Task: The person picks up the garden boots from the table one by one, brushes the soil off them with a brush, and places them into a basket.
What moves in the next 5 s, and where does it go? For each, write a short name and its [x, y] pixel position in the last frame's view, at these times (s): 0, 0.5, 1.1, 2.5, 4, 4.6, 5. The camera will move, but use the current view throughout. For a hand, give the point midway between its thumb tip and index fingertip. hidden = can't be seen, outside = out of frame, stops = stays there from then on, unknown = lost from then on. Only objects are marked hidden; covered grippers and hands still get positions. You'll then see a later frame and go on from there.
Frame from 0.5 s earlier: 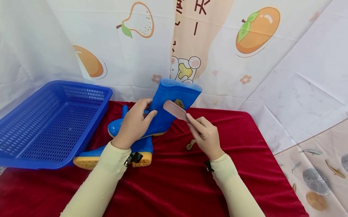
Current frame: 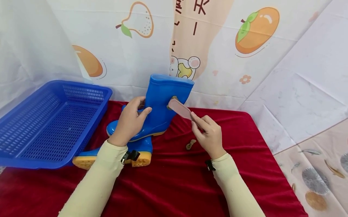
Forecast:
pink scrub brush: [183, 112] [183, 112] [176, 117] [187, 113] [210, 106] [211, 105] [208, 105]
rounded clump of soil: [173, 99] [176, 124] [177, 132] stops
left hand: [147, 103] [149, 103] [153, 106] [153, 107] [151, 113] [152, 111] [147, 104]
right hand: [191, 118] [189, 118] [184, 122] [193, 125] [210, 117] [212, 113] [209, 112]

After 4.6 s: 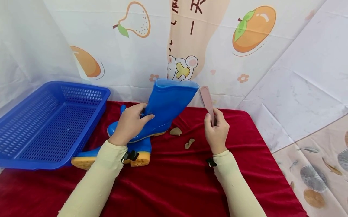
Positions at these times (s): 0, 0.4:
blue rubber boot: [159, 112] [155, 105]
left hand: [150, 111] [145, 104]

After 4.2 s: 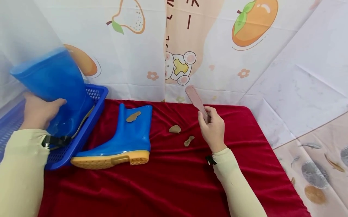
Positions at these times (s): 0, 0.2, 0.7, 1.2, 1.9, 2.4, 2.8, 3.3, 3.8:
blue rubber boot: [126, 139] [126, 139] [126, 139] [126, 139] [126, 139] [128, 139] [129, 138] [132, 131] hidden
pink scrub brush: [196, 102] [197, 102] [192, 104] [187, 106] [188, 105] [190, 106] [190, 105] [191, 104] hidden
elongated clump of soil: [133, 116] [133, 116] [133, 116] [133, 116] [133, 116] [133, 117] [136, 114] [137, 105] hidden
left hand: [39, 91] [34, 76] [131, 104] [129, 110] [118, 117] [120, 117] [123, 117] [125, 105] unknown
right hand: [201, 111] [201, 110] [197, 113] [193, 114] [193, 114] [194, 113] stops

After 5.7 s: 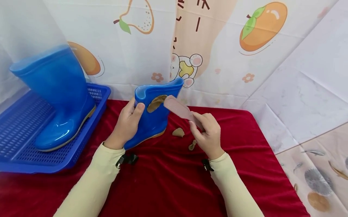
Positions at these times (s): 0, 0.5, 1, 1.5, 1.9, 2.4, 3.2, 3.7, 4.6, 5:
pink scrub brush: [181, 110] [173, 115] [175, 110] [174, 111] [171, 115] [172, 114] [171, 114] [168, 119] [171, 116] [172, 113]
elongated clump of soil: [157, 103] [164, 110] [159, 103] [158, 102] [167, 105] [161, 101] [159, 100] [168, 106] [170, 106] [163, 100]
left hand: [144, 99] [153, 109] [149, 104] [147, 102] [153, 106] [146, 100] [144, 99] [152, 105] [153, 105] [147, 100]
right hand: [190, 117] [182, 121] [182, 118] [182, 119] [179, 121] [180, 121] [179, 121] [177, 124] [179, 122] [180, 120]

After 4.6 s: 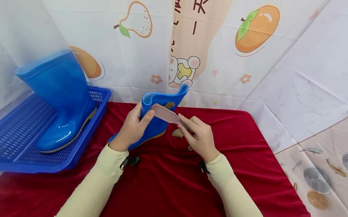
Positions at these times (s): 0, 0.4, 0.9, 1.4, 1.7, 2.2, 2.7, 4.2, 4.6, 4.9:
blue rubber boot: [154, 122] [152, 119] [151, 117] [154, 121] [151, 117] [155, 121] [153, 118] [150, 116] [151, 116] [153, 118]
pink scrub brush: [169, 116] [171, 113] [171, 113] [169, 115] [172, 113] [172, 112] [175, 111] [181, 112] [186, 110] [197, 105]
elongated clump of soil: [169, 106] [162, 101] [160, 100] [166, 103] [162, 98] [169, 103] [166, 98] [172, 96] [178, 125] [178, 125]
left hand: [152, 105] [146, 100] [144, 100] [149, 102] [143, 99] [150, 102] [146, 99] [141, 98] [143, 99] [149, 107]
right hand: [177, 122] [178, 120] [178, 120] [177, 122] [179, 120] [180, 119] [182, 118] [190, 126] [193, 125] [196, 121]

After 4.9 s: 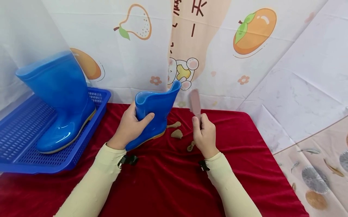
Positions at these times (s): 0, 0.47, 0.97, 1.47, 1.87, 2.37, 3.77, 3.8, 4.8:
blue rubber boot: [152, 119] [151, 117] [147, 116] [148, 112] [155, 118] [158, 120] [152, 129] stops
pink scrub brush: [196, 106] [201, 104] [201, 102] [203, 101] [202, 102] [200, 102] [193, 104] [193, 104] [188, 106]
left hand: [149, 107] [146, 107] [139, 107] [139, 105] [142, 106] [141, 109] [145, 113] [145, 113] [147, 124]
right hand: [195, 122] [198, 117] [198, 116] [200, 116] [199, 115] [197, 116] [192, 118] [192, 118] [189, 120]

